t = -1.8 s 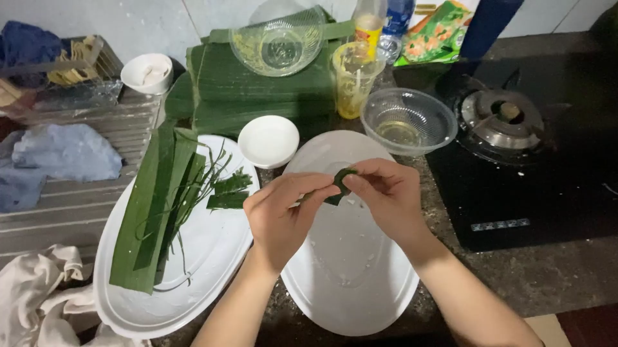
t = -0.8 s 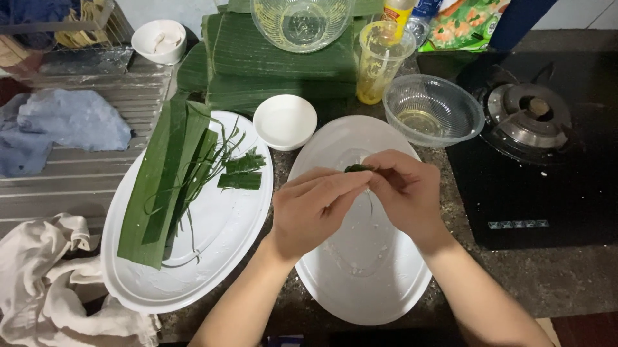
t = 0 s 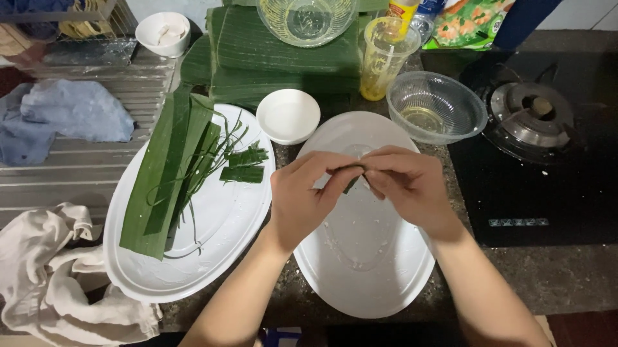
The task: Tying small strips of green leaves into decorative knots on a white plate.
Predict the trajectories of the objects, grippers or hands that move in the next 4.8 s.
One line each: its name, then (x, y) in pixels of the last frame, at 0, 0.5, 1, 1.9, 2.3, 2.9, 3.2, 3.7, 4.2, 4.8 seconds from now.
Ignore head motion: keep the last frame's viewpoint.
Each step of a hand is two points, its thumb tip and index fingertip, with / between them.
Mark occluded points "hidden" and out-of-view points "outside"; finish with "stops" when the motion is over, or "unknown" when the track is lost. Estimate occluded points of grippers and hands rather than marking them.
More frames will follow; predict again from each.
folded banana leaf packet: (352, 179) (338, 171) (339, 167) (358, 172) (359, 177) (364, 175) (363, 182) (353, 188) (349, 188) (352, 193)
thin green leaf strip: (359, 169) (357, 162) (341, 162) hidden hidden (392, 168) (408, 170) (401, 188) (396, 176) (393, 179)
left hand: (356, 167)/(358, 160) (348, 162)/(348, 156) (349, 160)/(341, 156) (355, 173)/(352, 168) (342, 169)/(349, 160) (361, 179)/(359, 152) (362, 180)/(355, 153) (344, 169)/(353, 161) (339, 168)/(347, 159) (358, 177)/(360, 163)
right hand: (369, 171)/(358, 171) (383, 156)/(375, 153) (354, 183)/(366, 155) (349, 173)/(358, 160) (360, 171)/(368, 157) (363, 169)/(376, 157) (356, 171)/(367, 168) (356, 180)/(364, 166) (348, 178)/(356, 155) (349, 180)/(349, 169)

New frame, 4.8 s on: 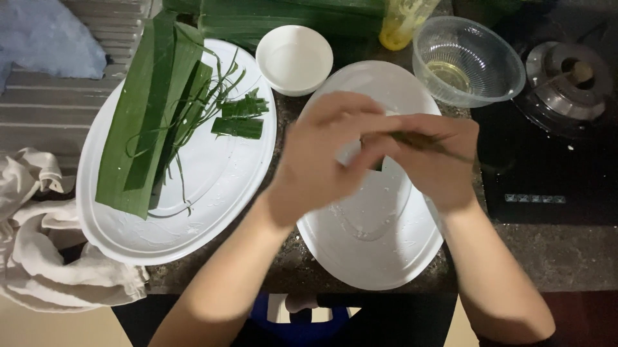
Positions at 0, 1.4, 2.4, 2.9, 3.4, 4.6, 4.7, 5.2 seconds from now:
folded banana leaf packet: (376, 159) (385, 143) (400, 136) (385, 143) (377, 138) (379, 147) (382, 148) (387, 153)
thin green leaf strip: (430, 145) (373, 113) (372, 111) (405, 120) hidden hidden hidden hidden
left hand: (388, 139)/(397, 120) (358, 103)/(355, 106) (334, 94)/(328, 75) (381, 127)/(382, 116) (364, 119)/(371, 127) (361, 126)/(374, 135) (366, 127)/(377, 136) (375, 133)/(383, 134)
right hand: (373, 143)/(374, 129) (385, 130)/(391, 116) (413, 117)/(410, 106) (393, 124)/(399, 114) (387, 134)/(393, 127) (391, 131)/(388, 134) (382, 139)/(375, 134) (369, 146)/(375, 137)

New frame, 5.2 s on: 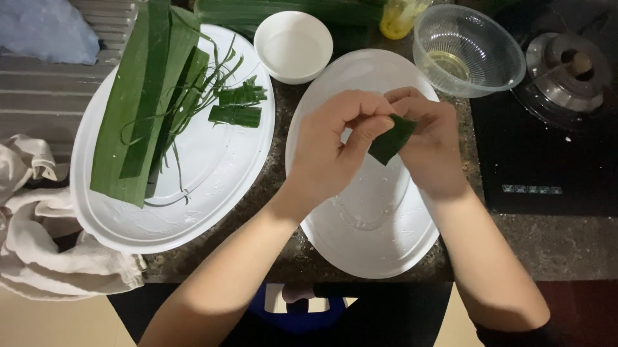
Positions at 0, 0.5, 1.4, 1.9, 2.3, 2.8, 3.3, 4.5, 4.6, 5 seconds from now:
folded banana leaf packet: (391, 140) (379, 120) (376, 122) (389, 120) (392, 123) (378, 138) (375, 140) (369, 140) (369, 141) (363, 136)
thin green leaf strip: hidden (391, 95) (397, 120) (407, 92) (374, 100) (388, 103) (384, 103) (394, 110) (384, 102) (377, 104)
left hand: (381, 118)/(389, 120) (362, 102)/(369, 106) (363, 106)/(367, 101) (368, 102)/(363, 79) (351, 92)/(337, 91) (380, 117)/(374, 95) (381, 114)/(364, 100) (370, 117)/(373, 122) (364, 113)/(371, 123) (355, 101)/(356, 110)
right hand: (372, 133)/(379, 124) (395, 117)/(390, 118) (386, 114)/(393, 110) (402, 104)/(410, 99) (404, 103)/(409, 101) (393, 112)/(393, 109) (390, 114)/(389, 113) (397, 121)/(385, 107) (393, 108)/(382, 108) (388, 109)/(382, 112)

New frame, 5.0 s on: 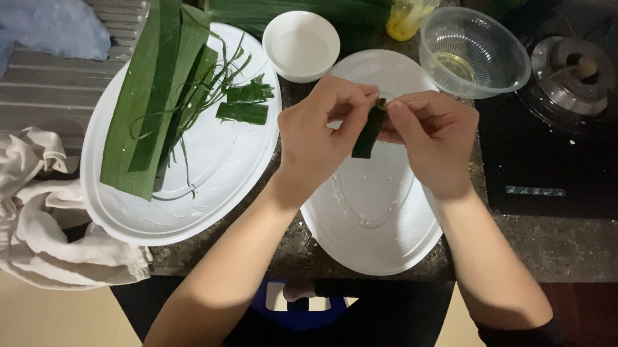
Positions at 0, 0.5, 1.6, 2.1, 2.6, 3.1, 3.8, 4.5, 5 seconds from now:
thin green leaf strip: (383, 101) (375, 100) (398, 103) (389, 103) (383, 106) stops
left hand: (363, 98)/(363, 106) (357, 95)/(356, 105) (372, 103)/(383, 100) (370, 104)/(373, 105) (360, 104)/(366, 111) (375, 111)/(373, 114) (374, 104)/(375, 115) (376, 100)/(378, 111) (371, 96)/(377, 103)

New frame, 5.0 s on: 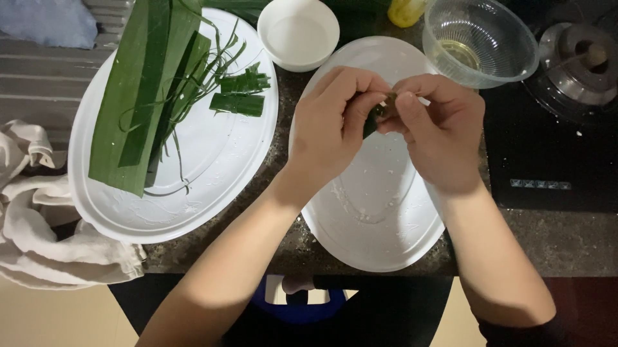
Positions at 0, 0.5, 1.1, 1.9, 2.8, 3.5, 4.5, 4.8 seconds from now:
folded banana leaf packet: (376, 119) (364, 108) (368, 119) (364, 134) (380, 115) (375, 103) (377, 107) (380, 107)
thin green leaf strip: (391, 97) (384, 87) (364, 66) (293, 105) (329, 171) (331, 172) hidden hidden
left hand: (375, 84)/(382, 92) (354, 81)/(364, 83) (332, 65)/(345, 62) (263, 36)/(274, 43) (377, 90)/(372, 89) (371, 90)/(370, 75) (358, 96)/(367, 96) (362, 97)/(370, 97)
right hand: (404, 93)/(397, 98) (359, 129)/(380, 105) (382, 105)/(390, 97) (377, 118)/(386, 106) (402, 97)/(404, 78) (390, 93)/(386, 87) (381, 100)/(384, 85) (387, 102)/(387, 99)

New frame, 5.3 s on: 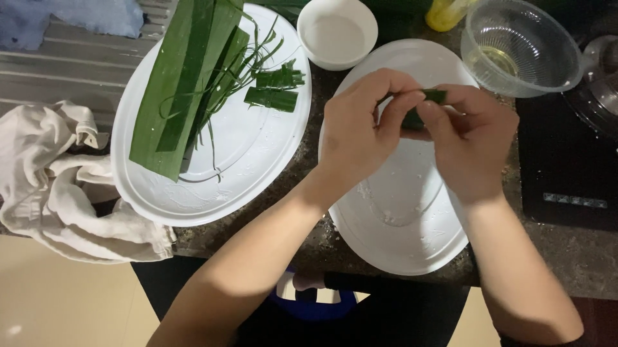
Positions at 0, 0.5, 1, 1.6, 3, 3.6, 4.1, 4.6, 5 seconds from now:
folded banana leaf packet: (420, 108) (425, 105) (452, 93) (457, 90) (467, 101) (443, 101) (497, 98) (513, 101) (500, 91)
thin green leaf strip: hidden hidden hidden hidden (460, 71) (452, 63) (489, 63) (490, 77) (466, 70)
left hand: (409, 96)/(413, 101) (408, 96)/(417, 89) outside (201, 149)/(201, 153) (431, 83)/(453, 76) (427, 66)/(442, 59) (434, 76)/(441, 73) (423, 77)/(435, 76) (421, 72)/(436, 70)
right hand: (424, 104)/(423, 99) (430, 98)/(428, 94) (456, 84)/(448, 93) (464, 85)/(461, 82) (479, 88)/(466, 93) (448, 92)/(438, 97) (511, 80)/(507, 94) (528, 76)/(525, 85) (512, 70)/(515, 82)

